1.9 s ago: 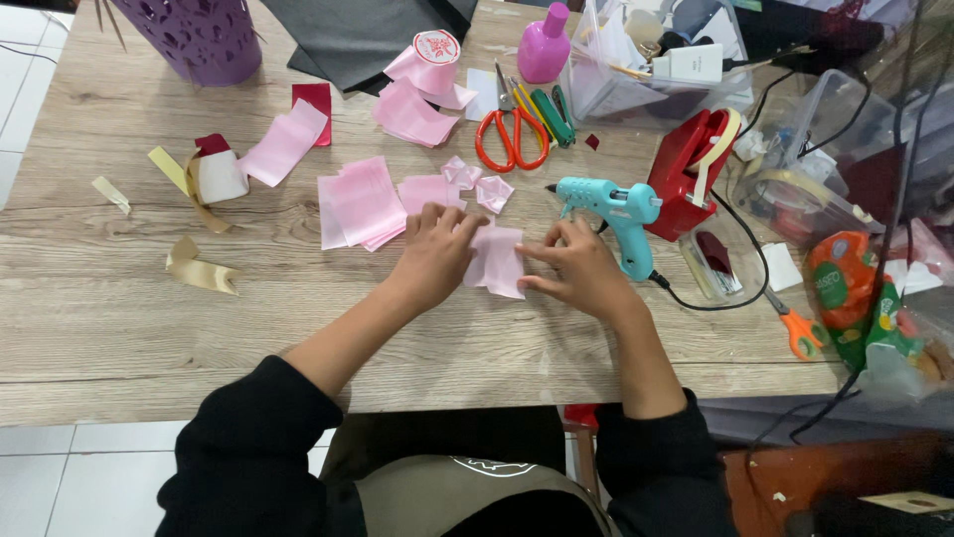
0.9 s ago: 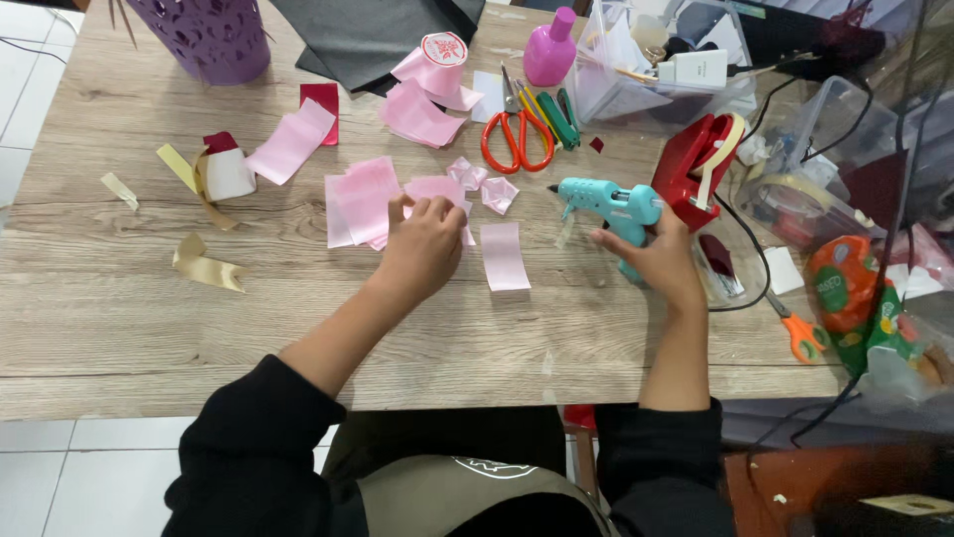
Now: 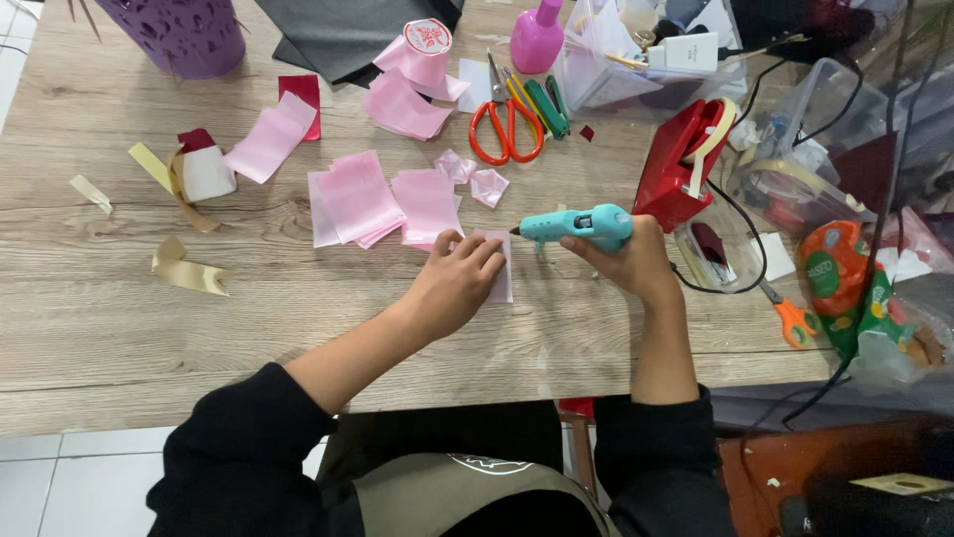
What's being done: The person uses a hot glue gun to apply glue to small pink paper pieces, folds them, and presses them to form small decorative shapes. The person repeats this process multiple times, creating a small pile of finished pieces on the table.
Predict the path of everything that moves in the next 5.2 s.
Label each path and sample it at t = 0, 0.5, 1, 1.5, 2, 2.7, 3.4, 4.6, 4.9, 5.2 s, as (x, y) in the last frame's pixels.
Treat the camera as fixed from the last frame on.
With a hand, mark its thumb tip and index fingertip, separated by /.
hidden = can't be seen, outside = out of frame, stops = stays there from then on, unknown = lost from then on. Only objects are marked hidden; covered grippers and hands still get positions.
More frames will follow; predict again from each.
turquoise hot glue gun: (584, 227) (579, 226) (579, 224) (601, 183) stops
pink satin ribbon piece: (499, 267) (500, 267) (500, 267) (515, 279) (513, 259) stops
left hand: (491, 273)/(494, 265) (489, 273)/(494, 265) (488, 276)/(495, 264) (493, 295)/(513, 275) (495, 289)/(512, 263) (499, 293)/(498, 270) (500, 319)/(494, 277) (498, 329)/(496, 263) (504, 329)/(498, 255) (507, 329)/(501, 256)
right hand: (565, 243)/(599, 250) (557, 238)/(591, 247) (561, 242)/(593, 242) (571, 202)/(611, 173) (532, 240)/(524, 225) (516, 239)/(512, 238) (519, 239)/(514, 246) (517, 250)/(511, 254) stops

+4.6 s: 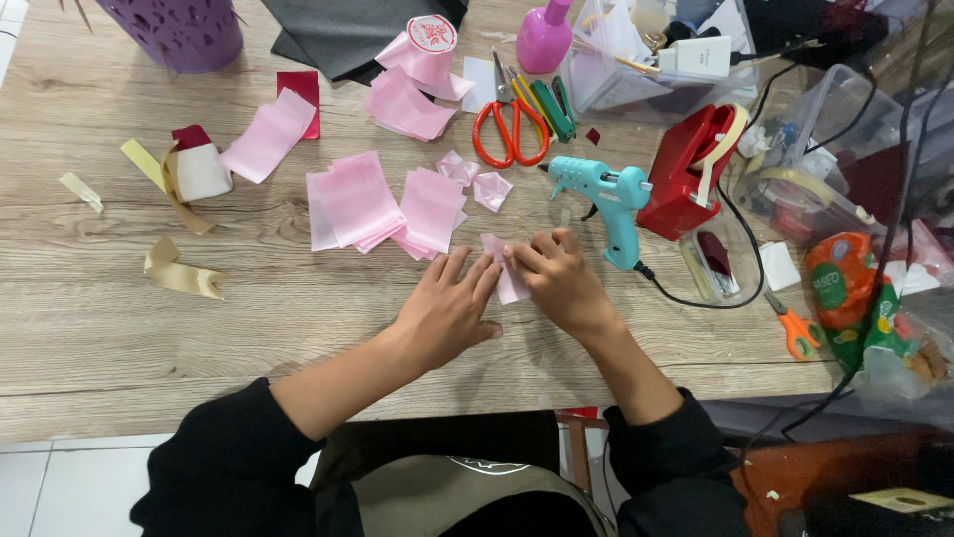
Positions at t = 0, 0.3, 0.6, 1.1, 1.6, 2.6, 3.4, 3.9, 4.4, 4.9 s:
turquoise hot glue gun: (610, 191) (610, 191) (610, 191) (610, 191) (613, 204) (603, 242) (612, 236) (620, 199) stops
pink satin ribbon piece: (505, 272) (507, 272) (510, 271) (516, 259) (508, 248) (492, 245) (492, 242) (500, 238) (504, 237) (500, 247)
left hand: (497, 336)/(495, 269) (502, 337)/(498, 262) (506, 336)/(501, 262) (515, 340)/(494, 262) (532, 361)/(531, 284) (535, 344)/(510, 283) (532, 338)/(513, 274) (497, 274)/(514, 253) (497, 264)/(499, 248) (490, 269)/(498, 234)
right hand: (517, 257)/(511, 261) (515, 259)/(512, 261) (517, 254)/(509, 254) (605, 205)/(711, 159) (577, 214)/(592, 225) (582, 261)/(604, 268) (586, 253)/(604, 256) (618, 207)/(712, 173) (522, 262)/(520, 258) (512, 255)/(515, 251)

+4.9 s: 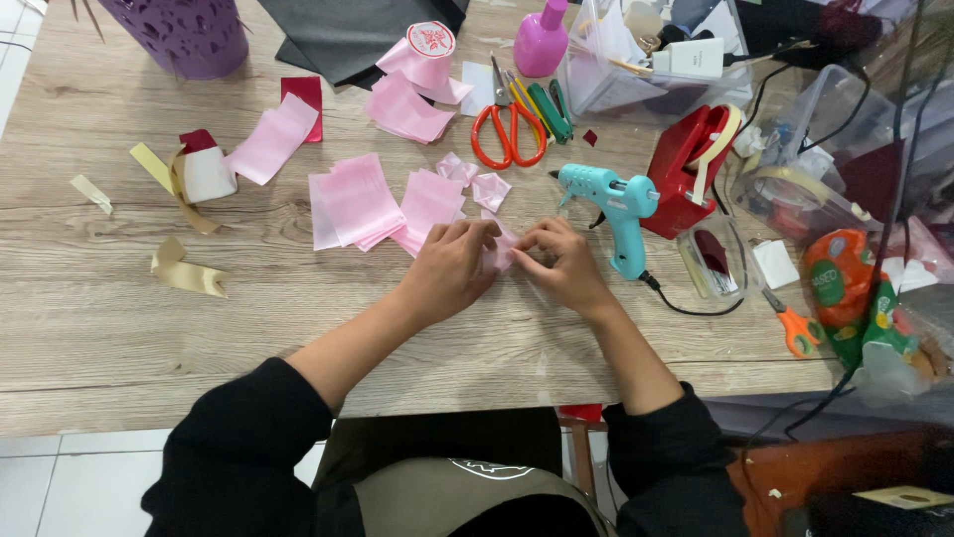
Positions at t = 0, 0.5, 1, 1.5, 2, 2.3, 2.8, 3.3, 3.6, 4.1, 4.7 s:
pink satin ribbon piece: (499, 246) (498, 247) (495, 244) (497, 242) (499, 242) (500, 245) (497, 258) (610, 259) (615, 224) (499, 253) (501, 250)
left hand: (490, 268)/(497, 233) (488, 270)/(494, 237) (489, 275)/(491, 243) (484, 299)/(490, 258) (488, 300)/(488, 259) (487, 299)/(490, 256) (480, 257)/(483, 240) (486, 261)/(499, 244) (498, 273)/(490, 266) (505, 271)/(499, 219) (485, 263)/(492, 247)
right hand: (511, 254)/(514, 251) (506, 252)/(510, 249) (500, 252)/(505, 249) (501, 253)/(518, 243) (508, 250)/(519, 239) (506, 274)/(517, 226) (518, 253)/(519, 216) (631, 225)/(661, 200) (654, 202)/(651, 205) (515, 241)/(511, 240) (660, 190)/(669, 197)

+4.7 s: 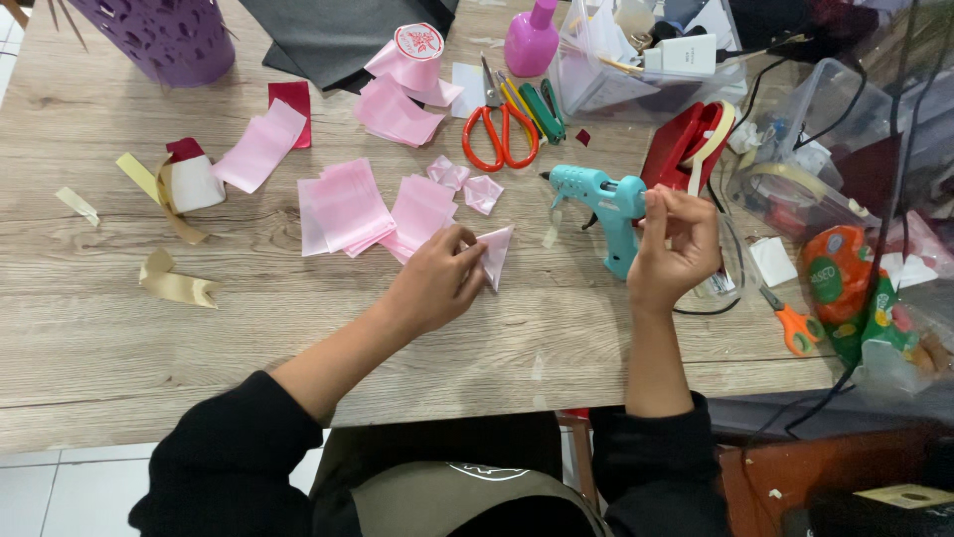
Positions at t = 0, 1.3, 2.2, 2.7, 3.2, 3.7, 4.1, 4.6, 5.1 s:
turquoise hot glue gun: (605, 198) (566, 238) (564, 235) (567, 236) (603, 190) stops
left hand: (479, 267)/(486, 250) (485, 270)/(485, 248) (485, 270)/(487, 248) (485, 271)/(485, 249) (484, 276)/(485, 255) (487, 281)/(490, 262) stops
right hand: (654, 191)/(663, 198) (543, 255)/(584, 256) (541, 254)/(579, 255) (544, 256)/(584, 257) (580, 199)/(635, 160) (503, 247)/(504, 234) (501, 245)/(505, 236) (502, 243)/(505, 237) (504, 252)/(503, 248)

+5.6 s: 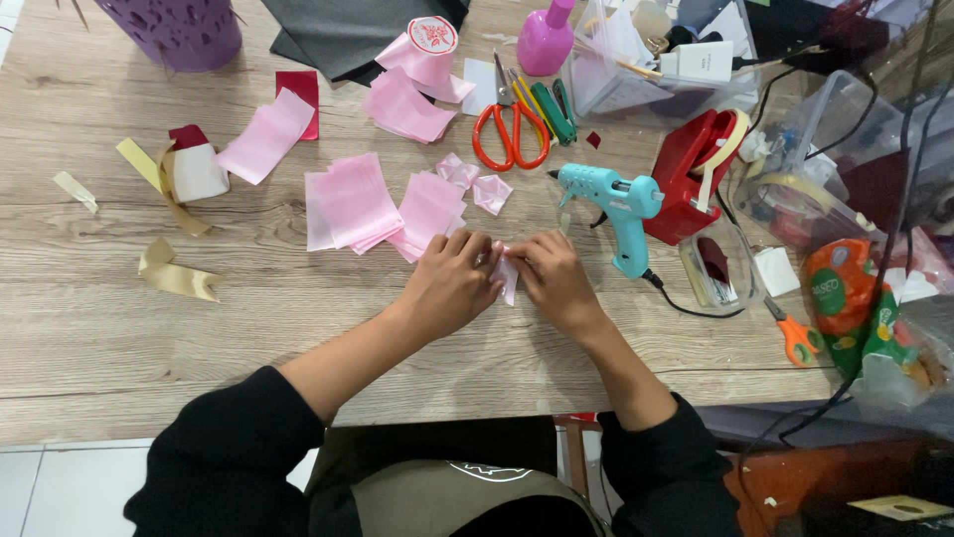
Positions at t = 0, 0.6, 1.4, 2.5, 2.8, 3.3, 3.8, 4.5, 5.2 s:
turquoise hot glue gun: (619, 198) (619, 198) (619, 198) (619, 198) (619, 198) (619, 198) (619, 198) (613, 193) (599, 198)
pink satin ribbon piece: (505, 274) (506, 276) (504, 275) (507, 274) (506, 272) (509, 274) (508, 273) (514, 260) (503, 239)
left hand: (501, 282)/(498, 250) (501, 282)/(497, 248) (493, 283)/(499, 252) (494, 280)/(492, 261) (495, 283)/(495, 265) (497, 286)/(496, 268) (493, 283)/(497, 266) (513, 314)/(507, 271) (505, 315)/(503, 258)
right hand: (514, 261)/(506, 257) (515, 262)/(506, 260) (542, 282)/(511, 276) (516, 260)/(516, 252) (519, 254)/(520, 250) (514, 262)/(522, 243) (515, 269)/(521, 241) (597, 206)/(645, 191) (564, 212)/(601, 213)

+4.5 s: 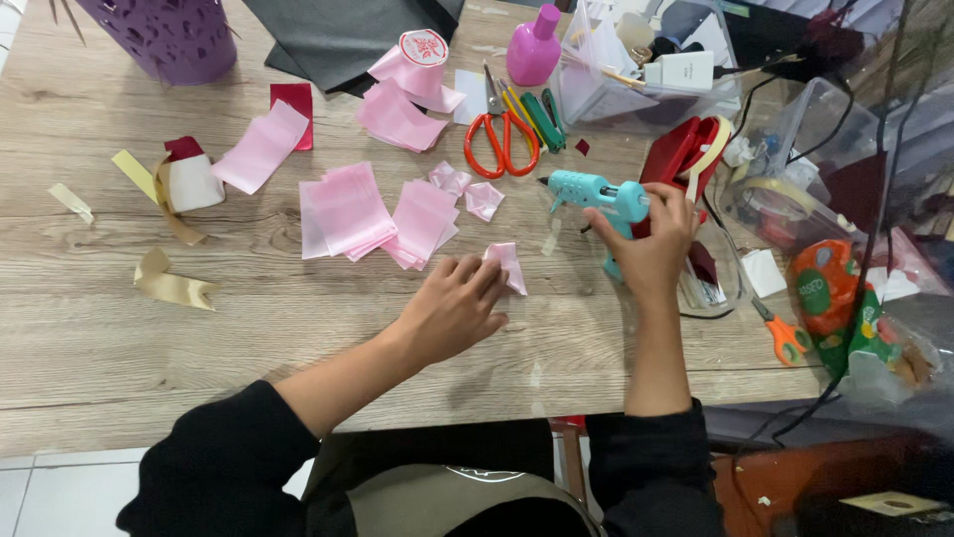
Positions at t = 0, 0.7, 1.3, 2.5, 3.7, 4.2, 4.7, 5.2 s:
turquoise hot glue gun: (602, 198) (589, 204) (571, 237) (569, 240) (595, 206) stops
pink satin ribbon piece: (507, 265) (495, 245) stops
right hand: (587, 212)/(633, 196) (555, 218)/(591, 219) (548, 254)/(581, 260) (543, 255)/(581, 259) (496, 275)/(502, 267) (496, 276)/(500, 269) (503, 268)/(504, 263) (503, 259)/(502, 255)

